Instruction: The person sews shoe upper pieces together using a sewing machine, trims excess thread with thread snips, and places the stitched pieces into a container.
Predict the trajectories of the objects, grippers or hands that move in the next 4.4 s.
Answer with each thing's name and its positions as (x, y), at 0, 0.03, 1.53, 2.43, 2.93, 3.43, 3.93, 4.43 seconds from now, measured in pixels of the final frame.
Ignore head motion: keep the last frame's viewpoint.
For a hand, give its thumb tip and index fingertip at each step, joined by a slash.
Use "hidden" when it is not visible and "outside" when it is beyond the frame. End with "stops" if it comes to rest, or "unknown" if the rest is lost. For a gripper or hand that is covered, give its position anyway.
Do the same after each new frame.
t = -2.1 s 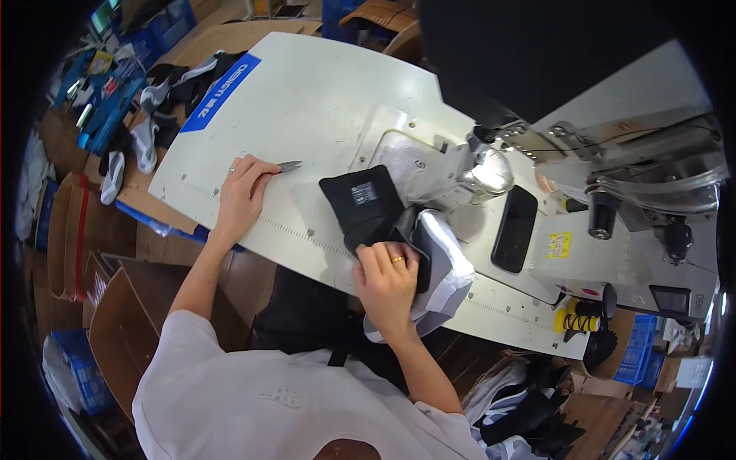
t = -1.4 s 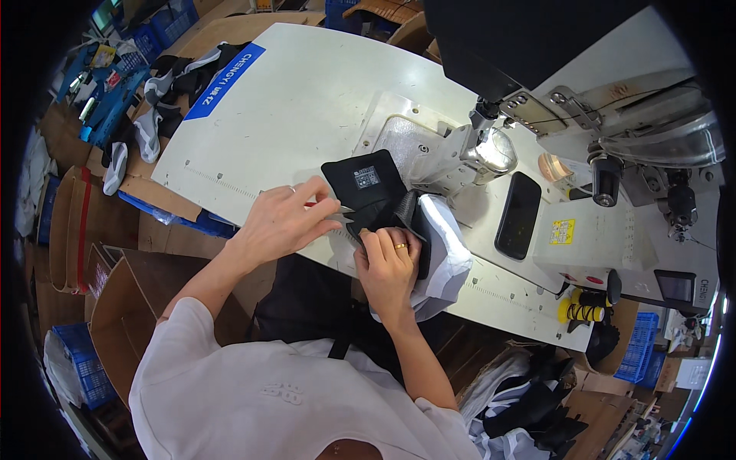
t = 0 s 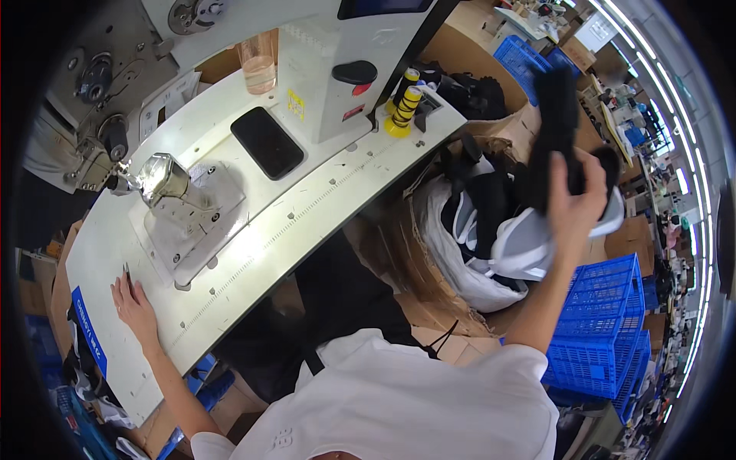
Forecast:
black shoe upper with gray-white lining: hidden hidden (70, 353) hidden (84, 361) (71, 373) (63, 297) (118, 240)
left hand: (134, 284)/(122, 273) (134, 284)/(122, 274) (76, 349)/(73, 345) unknown
right hand: (538, 164)/(551, 158) (570, 157)/(580, 154) (323, 135)/(308, 127) (232, 247)/(223, 227) (174, 295)/(164, 286) (185, 309)/(158, 291) (220, 140)/(220, 136) (195, 139)/(200, 137)

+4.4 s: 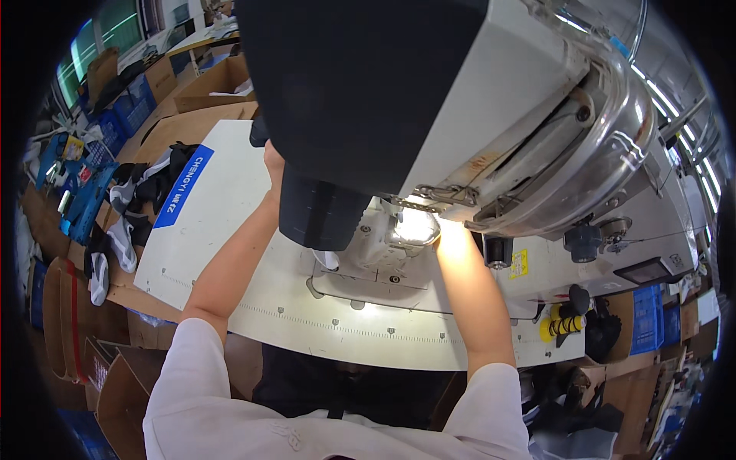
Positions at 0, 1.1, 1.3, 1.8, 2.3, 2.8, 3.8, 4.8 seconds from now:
black shoe upper with gray-white lining: (316, 213) (384, 253) (369, 253) (380, 240) (385, 252) (383, 251) (380, 262) (382, 267)
left hand: (324, 151)/(331, 145) (362, 232)/(374, 213) (346, 237)/(369, 215) (344, 241)/(367, 205) (359, 241)/(379, 213) (363, 260)/(380, 217) (359, 266)/(381, 233) (354, 261)/(376, 238)
right hand: (422, 190)/(426, 192) (455, 234)/(460, 228) (454, 237)/(450, 236) (424, 252)/(430, 250) (426, 250)/(429, 245) (426, 273)/(423, 267) (408, 265)/(409, 262) (399, 263)/(405, 257)

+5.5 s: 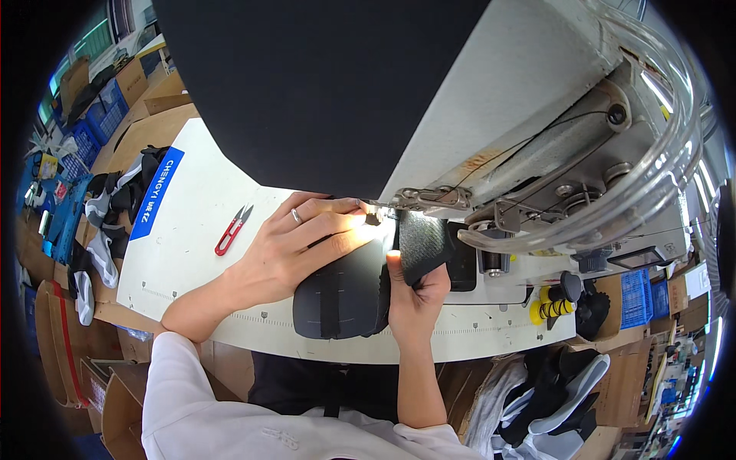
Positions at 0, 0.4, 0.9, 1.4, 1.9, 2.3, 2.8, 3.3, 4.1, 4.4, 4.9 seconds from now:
black shoe upper with gray-white lining: (366, 267) (366, 266) (372, 267) (378, 252) (383, 246) (380, 238) (379, 232) (379, 227) (386, 222) (390, 220) (380, 213)
left hand: (333, 260)/(359, 237) (337, 260)/(359, 242) (336, 270)/(354, 245) (338, 291)/(364, 260) (337, 270)/(369, 238) (327, 271)/(362, 258) (335, 250)/(361, 241) (341, 254)/(362, 249) (344, 253)/(354, 247) (343, 236)/(350, 236) (343, 228)/(358, 223)
right hand: (391, 255)/(392, 256) (390, 249)/(401, 248) (390, 250)/(401, 248) (394, 245)/(399, 236) (396, 242)/(400, 237) (400, 239)/(410, 221) (399, 243)/(416, 218) (401, 242)/(414, 215) (400, 247)/(410, 221) (404, 245)/(413, 218) (413, 265)/(419, 246)

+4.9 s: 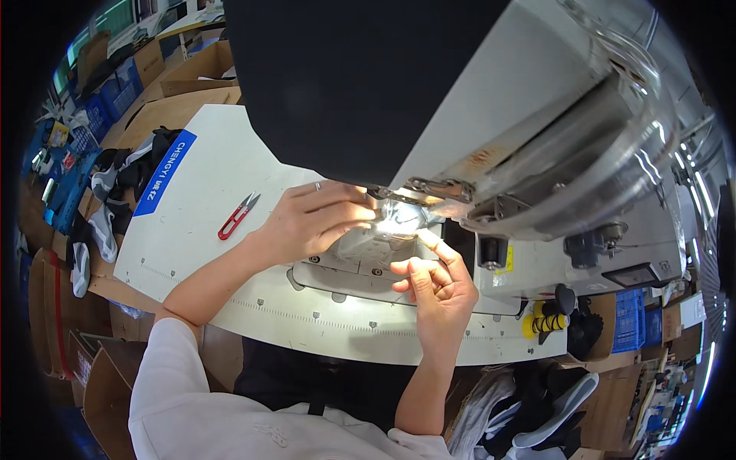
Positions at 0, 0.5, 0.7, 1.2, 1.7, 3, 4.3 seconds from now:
black shoe upper with gray-white lining: (385, 210) (307, 199) (266, 237) (281, 303) (277, 305) (344, 273) (348, 271)
left hand: (348, 222)/(363, 218) (292, 207)/(285, 149) (240, 253)/(217, 149) (175, 300)/(208, 261) (181, 299)/(200, 294) (348, 236)/(338, 233) (342, 360)/(379, 327)
right hand: (413, 263)/(420, 246) (317, 276)/(337, 239) (284, 278)/(292, 251) (333, 321)/(329, 291) (371, 289)/(357, 266) (399, 244)/(401, 233) (409, 281)/(404, 267)

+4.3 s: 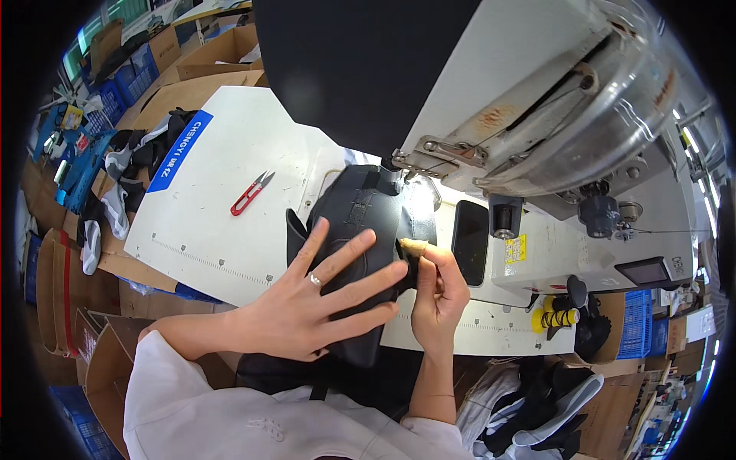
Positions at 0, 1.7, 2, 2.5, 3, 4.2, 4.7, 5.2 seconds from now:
black shoe upper with gray-white lining: (359, 247) (378, 236) (381, 239) (381, 234) (395, 238) (406, 235) (380, 251) (354, 275)
left hand: (347, 338)/(387, 305) (350, 272)/(367, 254) (335, 276)/(376, 257) (361, 281)/(371, 267) (336, 259)/(381, 240) (337, 226)/(381, 207) (319, 225)/(320, 203) (282, 236)/(287, 236)
right hand: (421, 260)/(416, 246) (432, 265)/(409, 246) (429, 266)/(397, 243) (435, 251)/(410, 243) (463, 228)/(456, 217) (461, 207)/(458, 212) (416, 245)/(437, 234) (365, 300)/(364, 265)

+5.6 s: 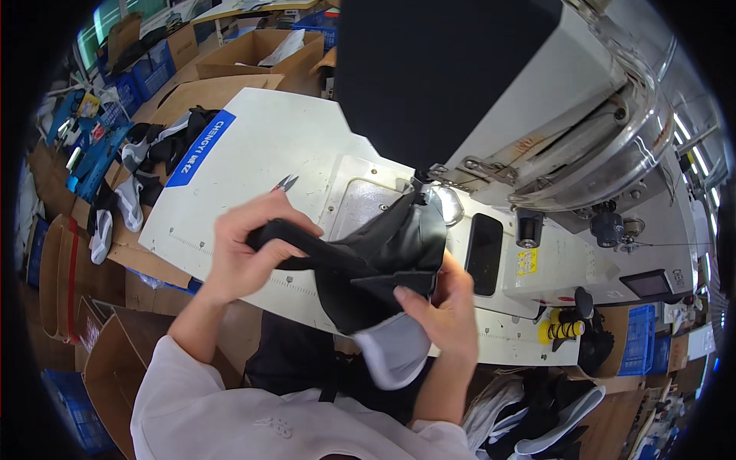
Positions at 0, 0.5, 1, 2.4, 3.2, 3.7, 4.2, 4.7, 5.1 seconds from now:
black shoe upper with gray-white lining: (377, 274) (380, 234) (383, 207) (390, 205) (329, 136) (306, 249) (378, 267) (366, 257) (362, 258)
left hand: (306, 248)/(311, 231) (375, 161)/(386, 152) (382, 239)/(390, 241) (381, 228)/(393, 220) (297, 97)/(305, 81) (281, 88)/(291, 95) (405, 179)/(402, 174) (405, 164)/(405, 156) (402, 161)/(403, 155)
right hand: (402, 292)/(404, 261) (451, 204)/(450, 196) (463, 210)/(460, 197) (459, 211)/(449, 192) (475, 231)/(459, 235) (301, 258)/(333, 254) (415, 243)/(409, 247) (414, 228)/(409, 239) (411, 236)/(405, 237)

